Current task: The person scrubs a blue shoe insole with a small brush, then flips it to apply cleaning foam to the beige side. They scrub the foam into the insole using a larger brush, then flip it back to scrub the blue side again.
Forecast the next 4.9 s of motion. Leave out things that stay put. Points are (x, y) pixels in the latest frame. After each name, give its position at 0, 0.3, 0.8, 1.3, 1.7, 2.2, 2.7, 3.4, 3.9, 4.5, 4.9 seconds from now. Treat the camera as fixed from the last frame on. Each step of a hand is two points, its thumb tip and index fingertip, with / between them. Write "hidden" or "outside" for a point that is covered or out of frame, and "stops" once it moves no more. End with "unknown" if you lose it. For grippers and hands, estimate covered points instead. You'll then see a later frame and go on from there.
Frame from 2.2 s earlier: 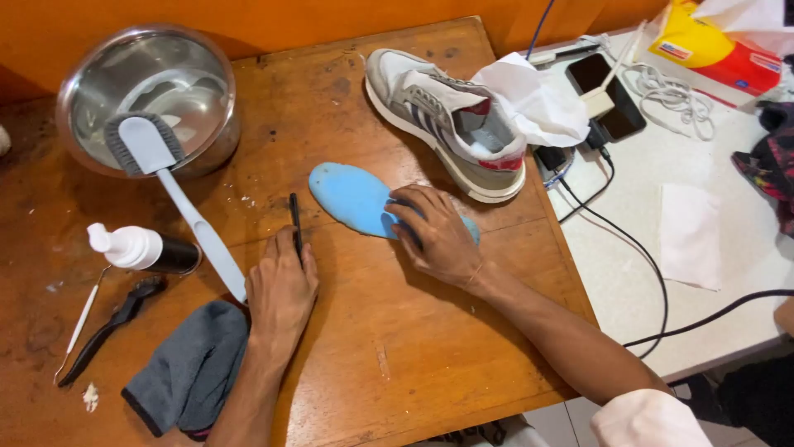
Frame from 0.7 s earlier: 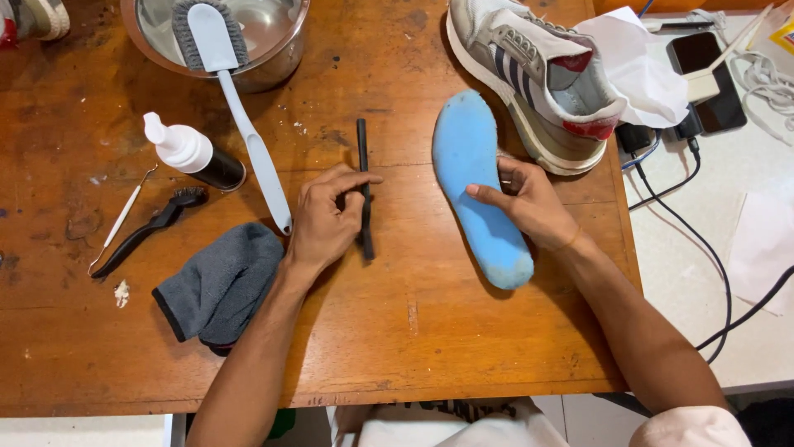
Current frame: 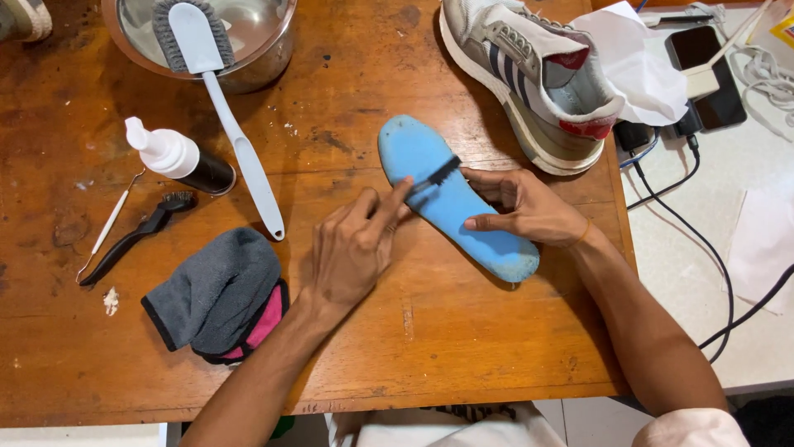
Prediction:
small slim black brush: (407, 195) (371, 184) (361, 173) (366, 173) (360, 167) (351, 154) (349, 159) (347, 151) (340, 157) (352, 172) (376, 188)
left hand: (399, 210)/(411, 187) (359, 213)/(386, 182) (357, 189)/(385, 162) (365, 186)/(395, 156) (360, 172)/(389, 153) (349, 169)/(371, 141) (347, 176)/(372, 145) (344, 167)/(368, 138) (328, 176)/(352, 148) (355, 193)/(366, 178) (374, 194)/(383, 185)
right hand: (466, 225)/(450, 166) (470, 221)/(454, 165) (470, 221)/(453, 165) (469, 223)/(452, 166) (467, 222)/(449, 166) (467, 220)/(452, 165) (467, 225)/(453, 169) (465, 222)/(449, 167) (476, 222)/(447, 156) (486, 212)/(457, 149) (483, 207)/(461, 149)

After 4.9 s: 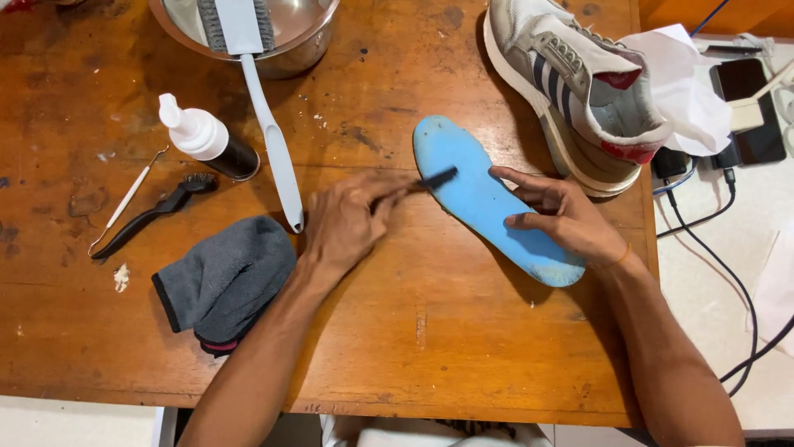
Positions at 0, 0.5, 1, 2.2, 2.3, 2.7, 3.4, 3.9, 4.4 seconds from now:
blue and beige shoe insole: (491, 207) (491, 204) (491, 200) (490, 205) (490, 204) (482, 206) (481, 208) (473, 210) (469, 203)
small slim black brush: (403, 190) (408, 195) (410, 185) (422, 195) (376, 154) (416, 191) (388, 161) (400, 172) (390, 157)
left hand: (401, 196)/(411, 188) (412, 184)/(447, 166) (409, 201)/(434, 193) (418, 204)/(444, 194) (374, 162)/(397, 149) (414, 204)/(433, 193) (388, 169)/(406, 159) (392, 181)/(421, 169) (385, 174)/(409, 150)
right hand: (511, 220)/(493, 158) (512, 220)/(495, 160) (512, 216)/(496, 156) (507, 219)/(490, 159) (507, 221)/(490, 161) (505, 225)/(491, 163) (501, 225)/(489, 162) (493, 227)/(479, 175) (493, 223)/(480, 178)

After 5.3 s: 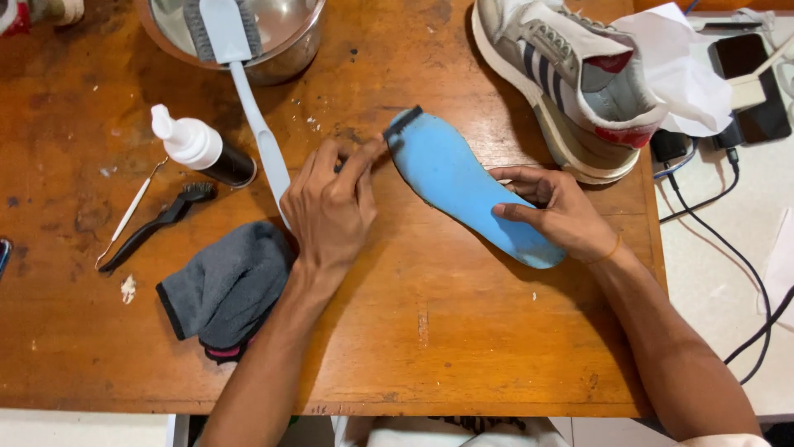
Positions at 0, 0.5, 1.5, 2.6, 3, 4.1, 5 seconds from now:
blue and beige shoe insole: (470, 194) (483, 189) (471, 201) (477, 210) stops
small slim black brush: (366, 149) (374, 164) (392, 193) (388, 199) (381, 191) (360, 177) (364, 193)
left hand: (360, 164)/(379, 150) (346, 183)/(374, 156) (384, 201)/(408, 188) (415, 203)/(413, 199) (411, 201)/(413, 194) (368, 184)/(376, 167) (449, 230)/(446, 227)
right hand: (498, 209)/(486, 174) (505, 202)/(491, 153) (475, 234)/(474, 186) (472, 234)/(469, 189) (472, 245)/(471, 190) (480, 254)/(478, 189) (473, 255)/(485, 183)

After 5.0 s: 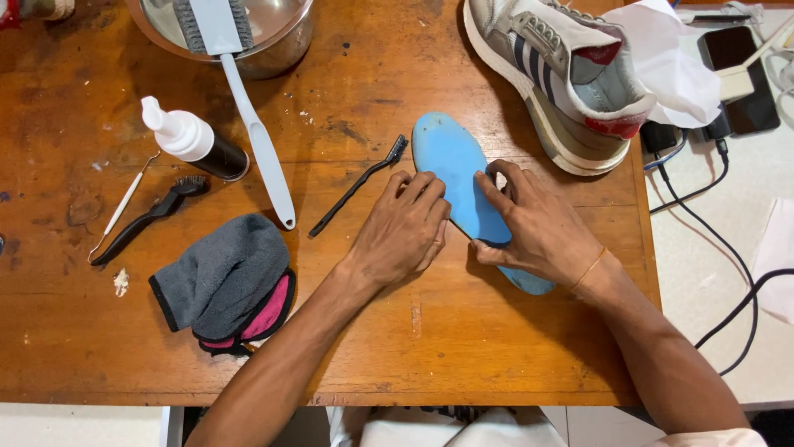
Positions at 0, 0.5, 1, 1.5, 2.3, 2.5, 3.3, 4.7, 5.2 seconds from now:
blue and beige shoe insole: (471, 202) (474, 202) (492, 205) (502, 197) (480, 223) (476, 219) (464, 220) (462, 216) (459, 214)
small slim black brush: (357, 185) (385, 167) (369, 174) (361, 171) (387, 183) (389, 173) (398, 194) (402, 194) (386, 180)
left hand: (442, 221)/(439, 218) (388, 188)/(387, 184) (360, 165)/(350, 141) (361, 176)/(355, 177) (389, 187)/(410, 167) (387, 184)/(408, 162) (408, 207)/(440, 197) (416, 200)/(433, 190) (404, 189)/(413, 183)
right hand: (467, 246)/(478, 175) (479, 244)/(477, 174) (488, 248)/(503, 149) (498, 236)/(509, 140) (464, 240)/(467, 180) (460, 245)/(463, 193) (460, 259)/(459, 222) stops

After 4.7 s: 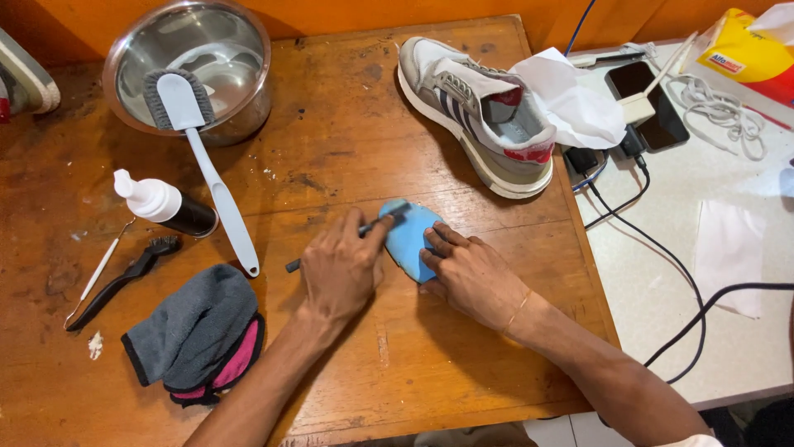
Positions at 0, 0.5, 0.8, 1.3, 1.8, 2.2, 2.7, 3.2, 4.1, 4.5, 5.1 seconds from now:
blue and beige shoe insole: (418, 246) (415, 244) (418, 245) (418, 245) (418, 243) (416, 236) (446, 194) (400, 210) (402, 258) (396, 268) (391, 264)
small slim black brush: (360, 231) (344, 220) (352, 227) (337, 221) (317, 230) (327, 230) (318, 228) (308, 246) stops
left hand: (372, 235)/(387, 225) (360, 226)/(368, 220) (368, 236)/(382, 226) (352, 231)/(363, 226) (336, 239)/(344, 232) (346, 242)/(353, 230) (311, 226)/(321, 216) (427, 296)/(356, 205) (398, 301)/(413, 250) (400, 311)/(403, 251) (369, 290)/(391, 247)
right hand: (422, 284)/(420, 253) (423, 283)/(418, 252) (426, 284)/(418, 252) (426, 287)/(422, 252) (427, 290)/(426, 251) (433, 283)/(427, 250) (481, 211)/(456, 175) (420, 234)/(436, 206) (519, 170)/(479, 158) (496, 173)/(459, 163) (493, 177)/(454, 170)

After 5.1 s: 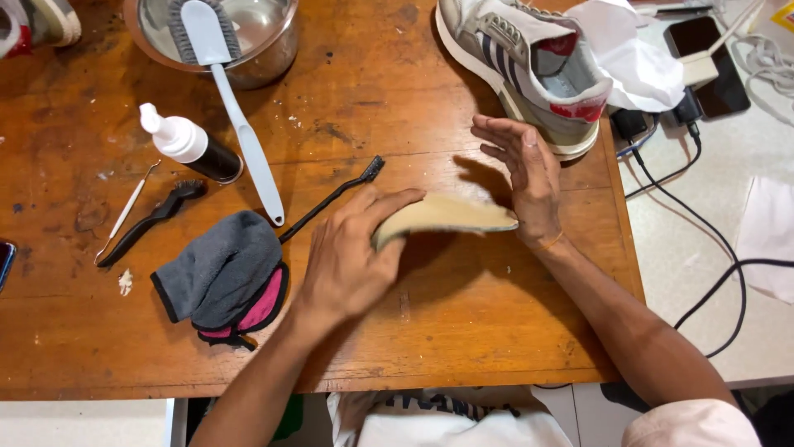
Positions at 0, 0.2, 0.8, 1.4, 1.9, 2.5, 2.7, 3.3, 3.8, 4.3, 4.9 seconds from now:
blue and beige shoe insole: (419, 217) (423, 191) (452, 224) (460, 254) (453, 245) (424, 192) (416, 178) (450, 137) (470, 136) (431, 225) (420, 213)
small slim black brush: (333, 196) (333, 196) (356, 182) (326, 168) (344, 170) (359, 190) (352, 184) (357, 191) (344, 185) (344, 196) (338, 191)
left hand: (395, 243)/(420, 200) (400, 213)/(420, 218) (364, 184)/(352, 170) (319, 162)/(325, 154) (342, 158)/(349, 141) (394, 201)/(379, 175) (384, 185)/(374, 168) (387, 194)/(378, 175) (358, 168)/(377, 165) (375, 184)/(366, 162) (355, 167)/(361, 188)
right hand: (536, 130)/(492, 121) (556, 120)/(483, 121) (506, 157)/(494, 140) (475, 178)/(463, 169) (469, 166)/(462, 151) (503, 127)/(490, 119) (483, 152)/(477, 131) (504, 134)/(503, 114) (473, 174)/(467, 154) (432, 221)/(422, 218) (440, 224)/(425, 193)

